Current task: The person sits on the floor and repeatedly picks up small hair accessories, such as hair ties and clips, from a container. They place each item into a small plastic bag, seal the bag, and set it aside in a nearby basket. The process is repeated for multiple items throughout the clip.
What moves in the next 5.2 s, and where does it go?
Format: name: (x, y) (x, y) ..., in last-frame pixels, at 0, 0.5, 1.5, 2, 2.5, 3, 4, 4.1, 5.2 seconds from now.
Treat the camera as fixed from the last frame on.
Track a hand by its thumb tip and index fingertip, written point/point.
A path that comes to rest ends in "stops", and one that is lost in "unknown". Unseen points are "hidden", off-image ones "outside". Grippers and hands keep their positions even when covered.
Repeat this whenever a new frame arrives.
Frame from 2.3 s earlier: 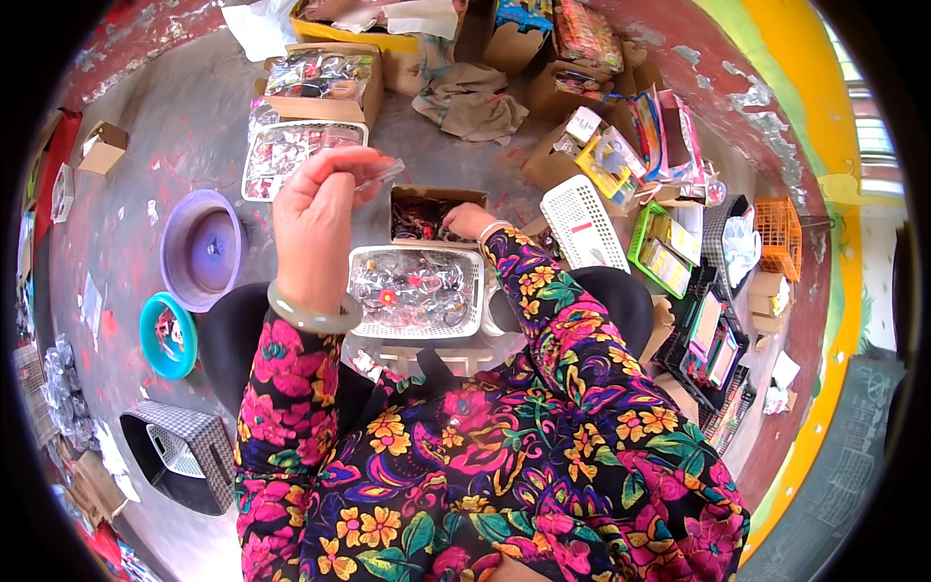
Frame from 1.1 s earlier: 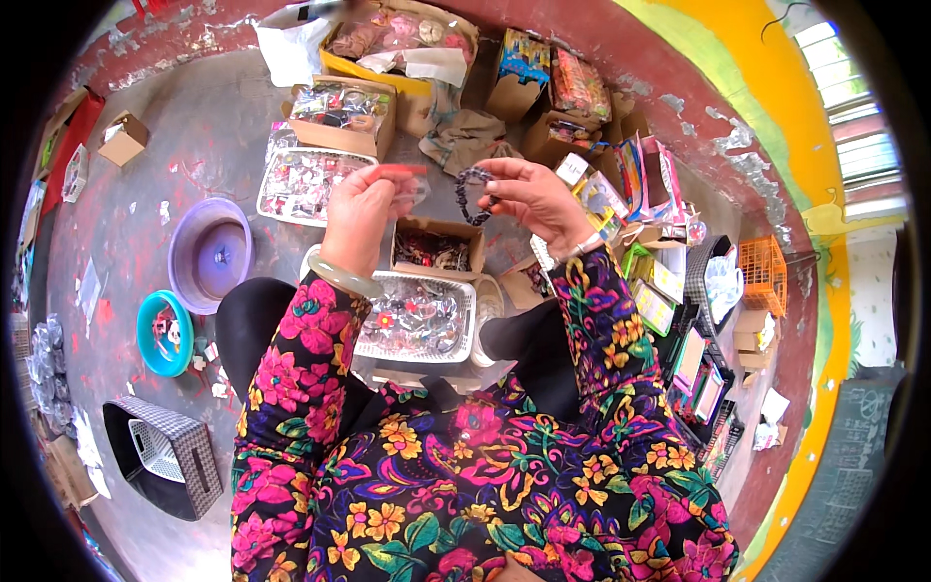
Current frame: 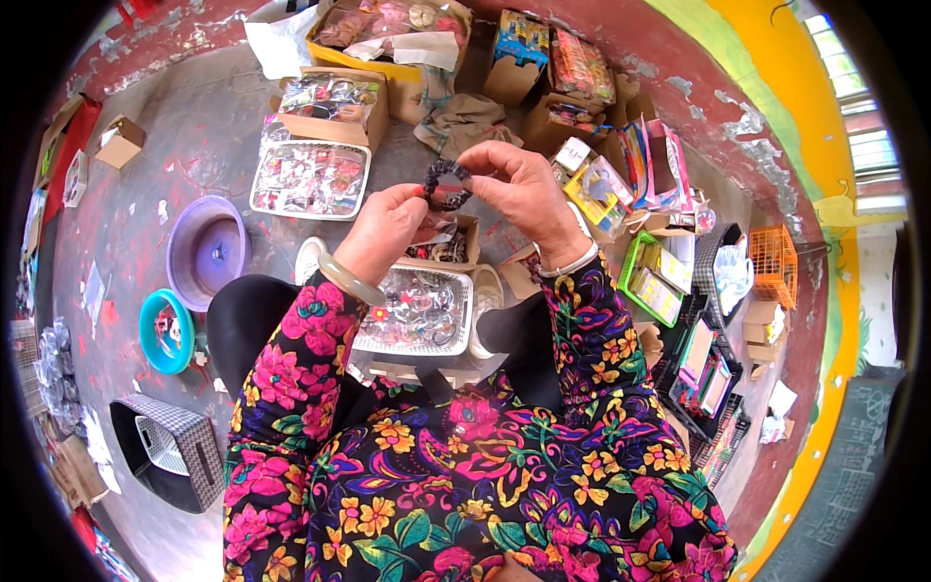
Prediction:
dark beaded bracelet: (447, 185) (454, 212) (440, 230) (438, 231) (435, 217) (444, 214) (437, 200) (437, 200) (429, 199)
small clear plastic bag: (435, 220) (443, 227) (440, 228) (438, 227) (433, 211) (438, 205) (436, 192) stops
red adhesive backing strip: (423, 192) (434, 202) (432, 194) (435, 189) (421, 171) (427, 162) (430, 148) stops
left hand: (423, 202)/(444, 195) (431, 207)/(445, 205) (427, 196)/(448, 200) (425, 191)/(449, 193) (403, 177)/(431, 177) (429, 188)/(442, 178) (405, 177)/(420, 172) (405, 176)/(420, 172) (399, 168)/(419, 159)
right hand: (472, 183)/(461, 163) (474, 191)/(463, 182) (470, 203)/(452, 200) (476, 210)/(444, 207) (459, 191)/(453, 174) (459, 176)/(450, 179) (463, 166)/(455, 167) stops

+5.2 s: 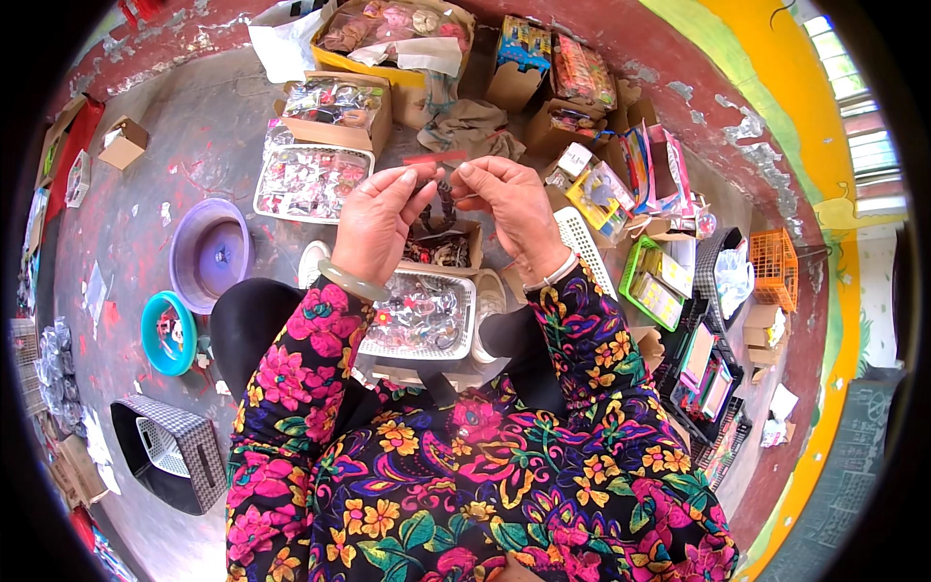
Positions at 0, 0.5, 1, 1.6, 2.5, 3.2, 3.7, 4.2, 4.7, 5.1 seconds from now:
dark beaded bracelet: (435, 204) (441, 212) (436, 217) hidden hidden hidden hidden (439, 223) stops
small clear plastic bag: (436, 198) (441, 206) (438, 208) hidden hidden hidden hidden (440, 219) stops
red adhesive backing strip: (433, 159) (437, 168) (442, 170) (445, 182) hidden hidden hidden (482, 178) (646, 250) (610, 364)
left hand: (407, 173)/(425, 164) (411, 177)/(429, 170) (417, 182)/(433, 175) (437, 196)/(445, 182) (437, 201)/(445, 188) (442, 210)/(447, 197) (442, 202)/(446, 193) (427, 184)/(443, 184) (414, 177)/(430, 176) (417, 178)/(432, 178)
right hand: (468, 165)/(457, 174) (472, 166)/(460, 177) (497, 155)/(496, 146) (455, 193)/(455, 182) (449, 197)/(451, 194) (454, 201)/(458, 205) (458, 195)/(462, 197) (502, 167)/(498, 169) (642, 266)/(639, 263) (621, 367)/(622, 369)

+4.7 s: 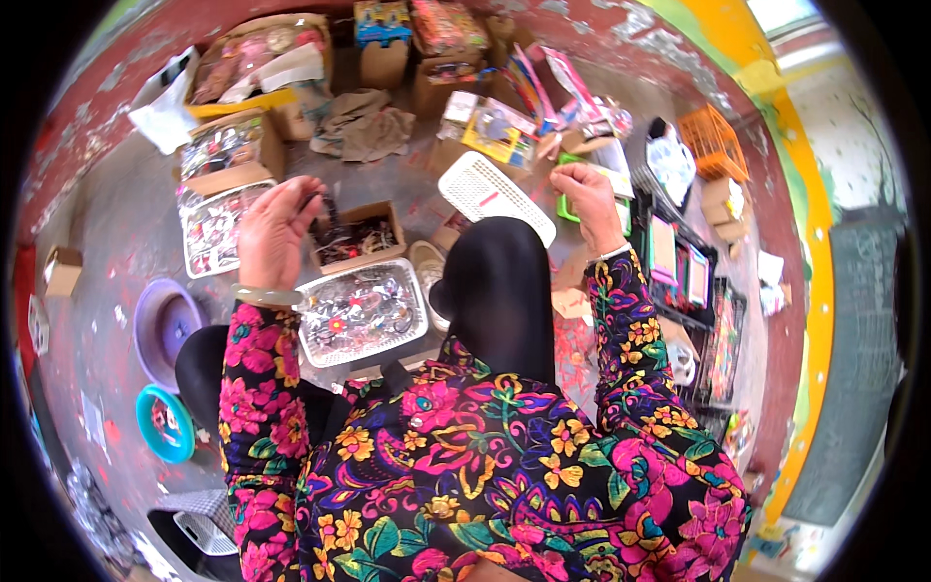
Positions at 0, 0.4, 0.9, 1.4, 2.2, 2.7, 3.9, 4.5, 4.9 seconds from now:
red adhesive backing strip: (553, 164) (571, 289) (559, 313) hidden hidden hidden hidden hidden hidden
right hand: (554, 181)/(550, 179) (584, 288)/(586, 290) (568, 316)/(565, 316) (560, 328)/(564, 313) (561, 321)/(552, 336) (566, 299)/(565, 291) (330, 172)/(330, 174) (347, 175)/(341, 174) (350, 166)/(344, 170)

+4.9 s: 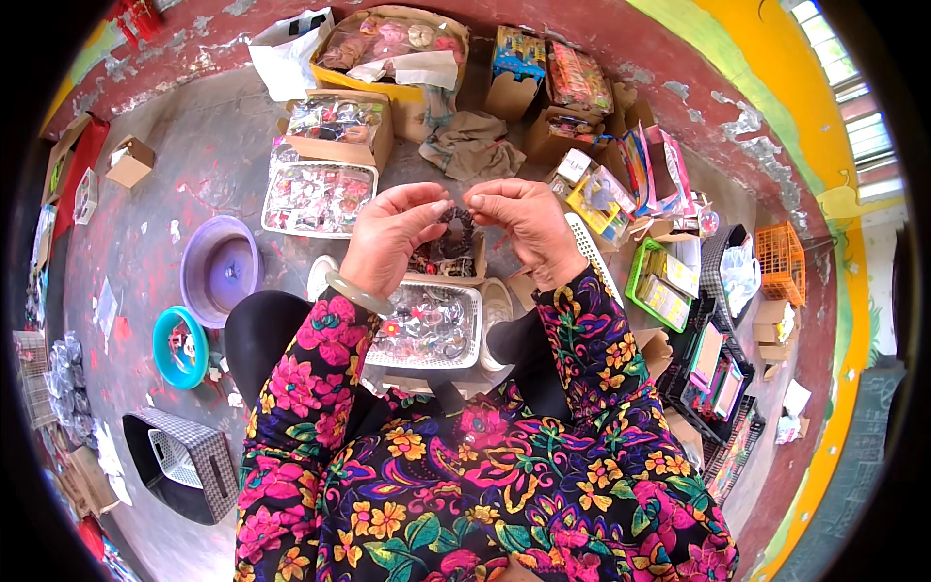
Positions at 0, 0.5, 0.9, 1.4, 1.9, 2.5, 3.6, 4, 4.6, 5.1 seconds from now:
left hand: (432, 202)/(439, 192) (427, 202)/(438, 194) (431, 209)/(443, 199) (429, 206)/(442, 198) (426, 206)/(442, 202) (413, 207)/(434, 204) (434, 205)/(447, 200) (427, 201)/(443, 199) (448, 222)/(454, 206) (439, 212)/(443, 213)
right hand: (479, 195)/(470, 196) (480, 194)/(473, 194) (476, 199)/(466, 198) (477, 202)/(467, 194) (479, 206)/(465, 194) (483, 206)/(469, 203) (462, 204)/(458, 202) (474, 200)/(468, 198) (469, 215)/(468, 212) (475, 204)/(475, 209)

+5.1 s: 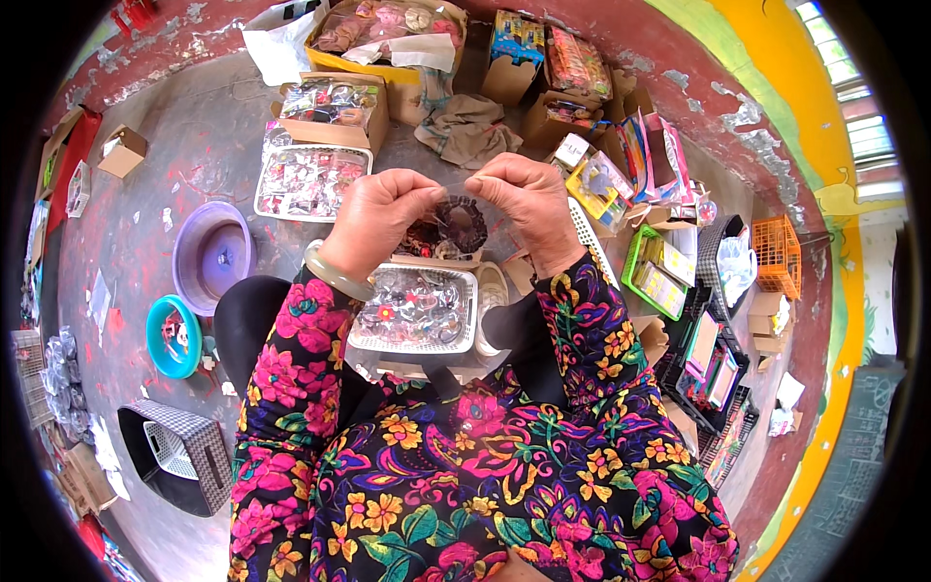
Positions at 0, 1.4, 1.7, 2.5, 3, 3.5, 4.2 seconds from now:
dark beaded bracelet: (461, 224) (439, 215) (443, 214) (452, 177) (455, 229) (417, 293) hidden
small clear plastic bag: (461, 221) (439, 212) (443, 211) (455, 171) (455, 229) (417, 293) hidden
left hand: (436, 193)/(439, 193) (423, 173)/(433, 181) (423, 171)/(434, 182) (441, 197)/(445, 203) (400, 174)/(395, 172) (396, 165)/(389, 166) (394, 161)/(393, 175)
right hand: (472, 184)/(472, 189) (466, 173)/(461, 179) (468, 172)/(463, 181) (498, 157)/(491, 159) (479, 216)/(479, 218) (432, 299)/(434, 306) (596, 202)/(595, 215)

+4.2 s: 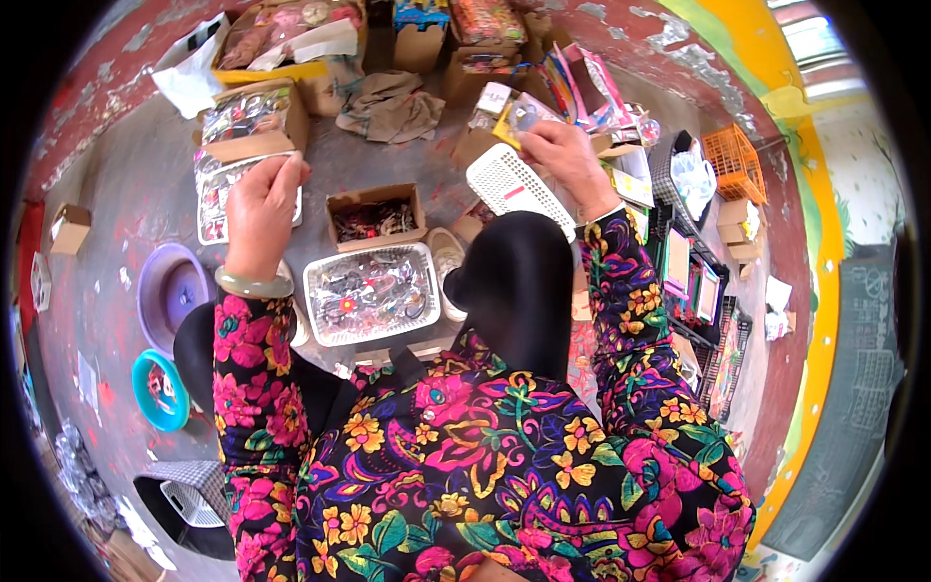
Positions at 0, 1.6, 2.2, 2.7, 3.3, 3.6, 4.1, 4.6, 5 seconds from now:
stack of clear bags with red strips: (521, 199) (320, 156) (331, 157) (338, 157) (336, 162) (325, 167) (337, 165) (342, 171) (356, 183)
left hand: (293, 156)/(299, 170) (300, 150)/(314, 135) (318, 152)/(331, 134) (337, 155)/(350, 140) (335, 164)/(348, 147) (329, 160)/(344, 146) (338, 166)/(346, 148) (344, 172)/(352, 158) (353, 187)/(363, 162)
right hand: (520, 140)/(523, 153) (354, 149)/(352, 153) (382, 117)/(383, 122) (355, 140)/(362, 139) (356, 157)/(367, 124) (351, 174)/(346, 143) (352, 163)/(364, 135) (368, 172)/(354, 150) (363, 162)/(360, 165)

